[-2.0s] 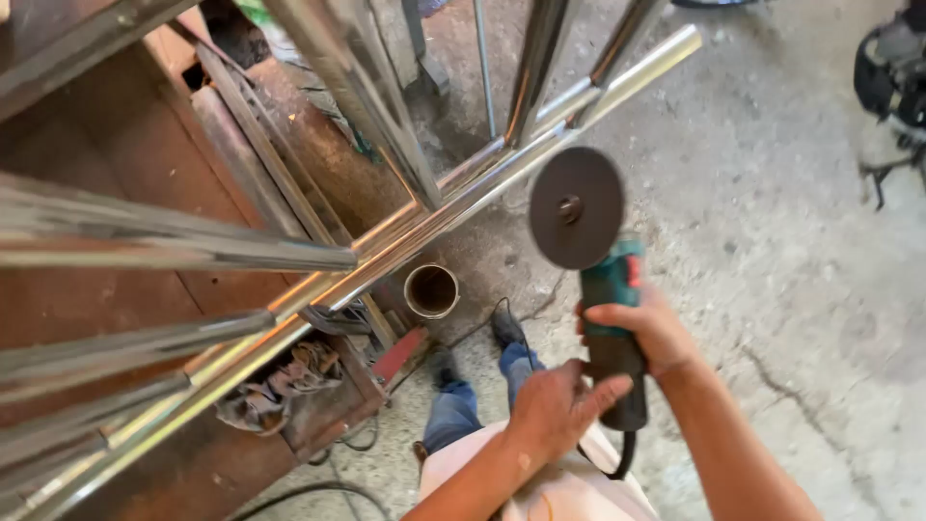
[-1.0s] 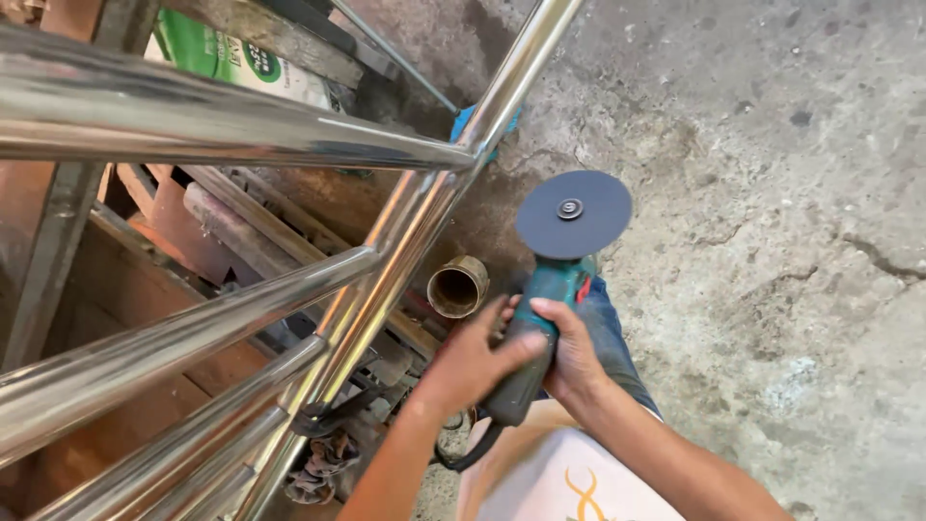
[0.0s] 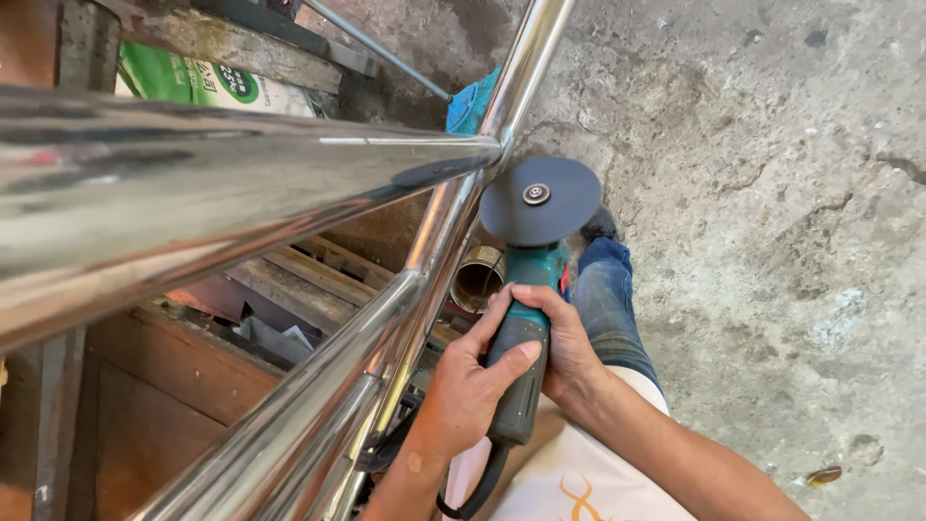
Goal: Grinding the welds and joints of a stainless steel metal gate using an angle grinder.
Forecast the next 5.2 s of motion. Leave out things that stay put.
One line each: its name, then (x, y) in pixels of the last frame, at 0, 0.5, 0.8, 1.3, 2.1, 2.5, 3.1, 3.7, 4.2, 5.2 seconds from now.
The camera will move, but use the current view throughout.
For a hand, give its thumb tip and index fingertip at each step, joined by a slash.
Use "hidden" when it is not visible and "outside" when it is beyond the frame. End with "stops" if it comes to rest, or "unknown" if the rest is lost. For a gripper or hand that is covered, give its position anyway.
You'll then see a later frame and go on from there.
teal and black angle grinder with large dark disc: (532, 272) (528, 266) (528, 267) (529, 269) (550, 257) (543, 259) (589, 211) outside outside outside
left hand: (527, 355)/(513, 295) (524, 351)/(508, 293) (522, 354)/(504, 295) (529, 357)/(508, 297) (561, 341)/(536, 282) (562, 346)/(532, 289) (618, 307)/(570, 246) outside outside outside/(391, 500)
right hand: (523, 292)/(503, 295) (522, 289)/(502, 293) (520, 291)/(499, 298) (523, 293)/(499, 303) (549, 281)/(526, 286) (546, 283)/(527, 293) (594, 243)/(592, 220) outside/(491, 505) outside outside

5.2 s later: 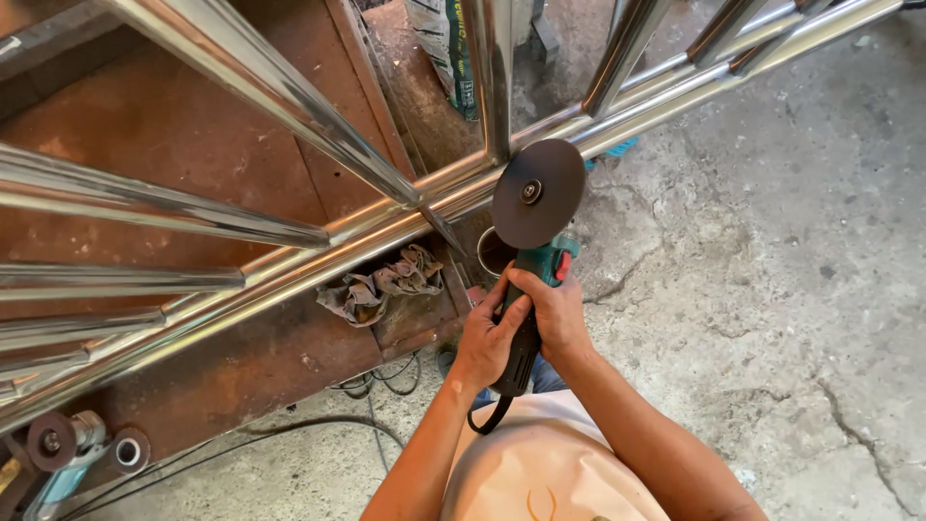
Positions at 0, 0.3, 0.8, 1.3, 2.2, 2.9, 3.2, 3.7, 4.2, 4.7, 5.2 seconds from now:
teal and black angle grinder with large dark disc: (538, 265) (542, 262) (514, 266) (506, 271) (495, 273) (499, 269) (497, 269) (500, 267) (502, 267) (498, 268) (534, 266)
left hand: (524, 299)/(514, 266) (536, 296)/(521, 260) (518, 304)/(487, 267) (509, 308)/(477, 270) (493, 313)/(471, 269) (490, 311)/(476, 260) (488, 310)/(474, 261) (490, 309)/(471, 257) (493, 310)/(475, 260) (489, 308)/(475, 262) (528, 304)/(521, 271)
right hand: (509, 266)/(524, 269) (522, 260)/(532, 264) (493, 266)/(500, 270) (486, 272)/(492, 276) (480, 275)/(480, 280) (487, 264)/(481, 271) (486, 264)/(476, 270) (481, 264)/(466, 264) (489, 268)/(474, 266) (485, 269)/(480, 273) (499, 272)/(515, 270)

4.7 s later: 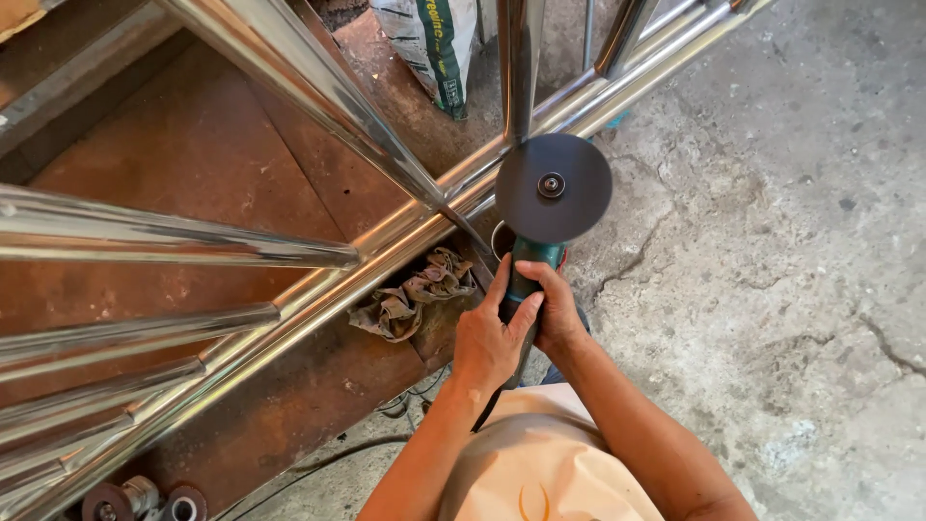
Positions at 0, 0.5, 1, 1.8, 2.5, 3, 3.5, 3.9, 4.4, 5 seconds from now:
teal and black angle grinder with large dark disc: (537, 258) (574, 248) (595, 202) (604, 218) (589, 235) (566, 246) (526, 255) (567, 260) (613, 225) (603, 208)
left hand: (540, 297)/(512, 256) (576, 287)/(558, 257) (601, 238)/(584, 217) (605, 259)/(589, 232) (596, 268)/(577, 239) (574, 279)/(555, 251) (534, 290)/(502, 260) (563, 303)/(551, 282) (622, 261)/(595, 238) (613, 244)/(590, 223)
right hand: (524, 260)/(517, 266) (541, 261)/(555, 255) (559, 234)/(587, 221) (571, 248)/(605, 231) (555, 254)/(584, 244) (530, 261)/(553, 258) (512, 257)/(516, 257) (564, 274)/(547, 260) (615, 255)/(610, 239) (606, 235)/(607, 225)

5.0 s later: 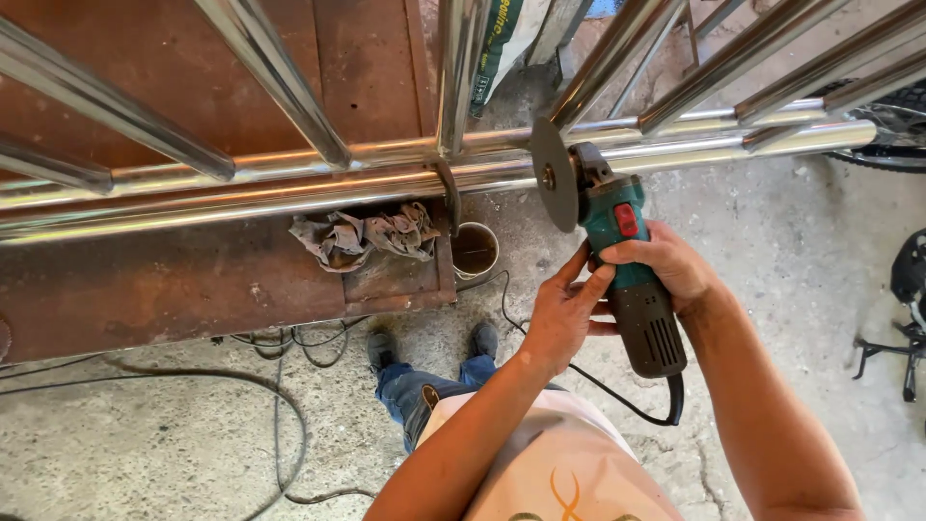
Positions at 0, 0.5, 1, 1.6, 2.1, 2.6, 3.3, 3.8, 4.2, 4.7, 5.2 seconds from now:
teal and black angle grinder with large dark disc: (616, 232) (622, 243) (613, 252) (598, 244) (597, 242) (608, 242) (619, 240) (623, 240) (644, 233) (617, 236) (593, 260)
left hand: (611, 263)/(590, 243) (616, 278)/(601, 253) (579, 280)/(598, 264) (579, 261)/(592, 263) (580, 258)/(591, 261) (597, 261)/(613, 266) (614, 257)/(637, 270) (614, 265)/(640, 273) (631, 261)/(674, 275) (611, 257)/(624, 266) (583, 273)/(564, 279)
right hand: (607, 254)/(611, 247) (608, 272)/(616, 259) (580, 287)/(622, 263) (581, 282)/(614, 261) (581, 280)/(613, 257) (599, 289)/(630, 261) (613, 288)/(642, 255) (615, 290)/(651, 253) (656, 281)/(685, 236) (609, 285)/(641, 245) (575, 296)/(583, 276)

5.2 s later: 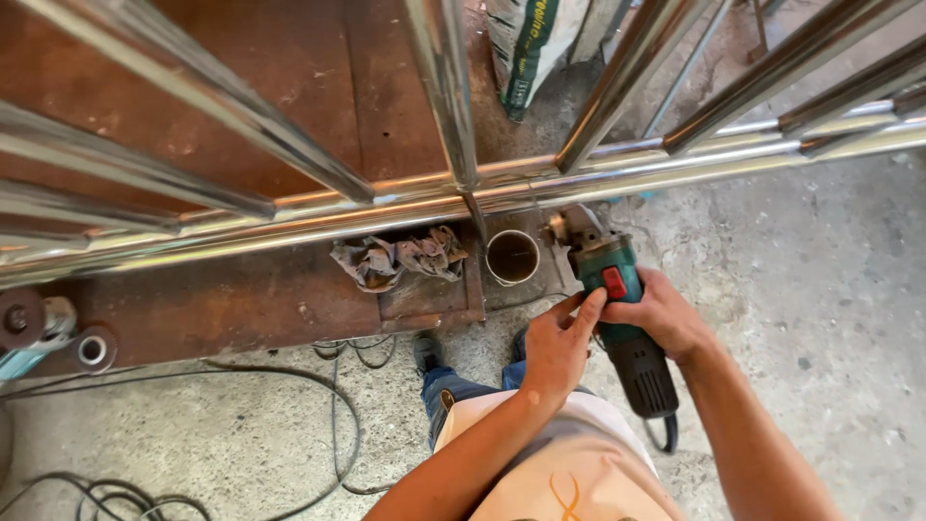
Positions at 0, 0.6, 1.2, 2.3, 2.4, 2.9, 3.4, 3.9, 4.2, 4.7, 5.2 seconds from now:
teal and black angle grinder with large dark disc: (611, 282) (575, 262) (540, 278) (530, 279) (529, 280) (524, 280) (527, 280) (555, 281) (569, 270) (572, 263) (580, 249)
left hand: (599, 298)/(583, 300) (561, 268)/(565, 286) (543, 284)/(520, 299) (538, 290)/(501, 288) (536, 291)/(501, 288) (529, 290)/(493, 292) (535, 289)/(497, 291) (551, 285)/(536, 299) (558, 272)/(559, 280) (560, 268)/(566, 277) (563, 255)/(573, 264)
right hand: (591, 321)/(600, 299) (565, 297)/(563, 274) (556, 288)/(536, 274) (545, 291)/(512, 259) (542, 293)/(511, 261) (539, 295)/(505, 263) (546, 290)/(510, 260) (561, 299)/(548, 273) (569, 290)/(564, 270) (563, 285)/(564, 270) (570, 272)/(574, 258)

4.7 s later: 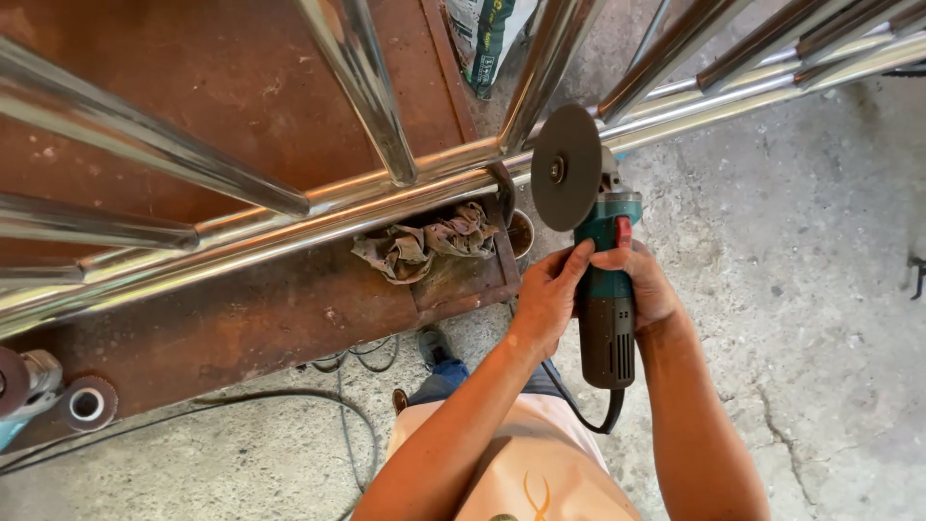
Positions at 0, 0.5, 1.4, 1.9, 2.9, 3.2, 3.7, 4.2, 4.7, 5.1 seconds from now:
teal and black angle grinder with large dark disc: (602, 240) (608, 225) (585, 252) (570, 260) (587, 249) (587, 247) (558, 278) (561, 257) (554, 255) (550, 246)
left hand: (595, 247)/(595, 256) (595, 234)/(598, 241) (569, 261)/(585, 264) (537, 273)/(560, 274) (602, 256)/(595, 279) (600, 256)/(593, 277) (576, 278)/(560, 298) (586, 263)/(561, 290) (580, 265)/(554, 293) (577, 257)/(546, 285)
right hand: (598, 264)/(594, 248) (605, 250)/(602, 235) (570, 289)/(573, 272) (550, 308)/(578, 264) (585, 300)/(601, 228) (590, 300)/(600, 221) (576, 346)/(568, 257) (554, 325)/(572, 247) (546, 324)/(563, 246) (550, 317)/(556, 248)

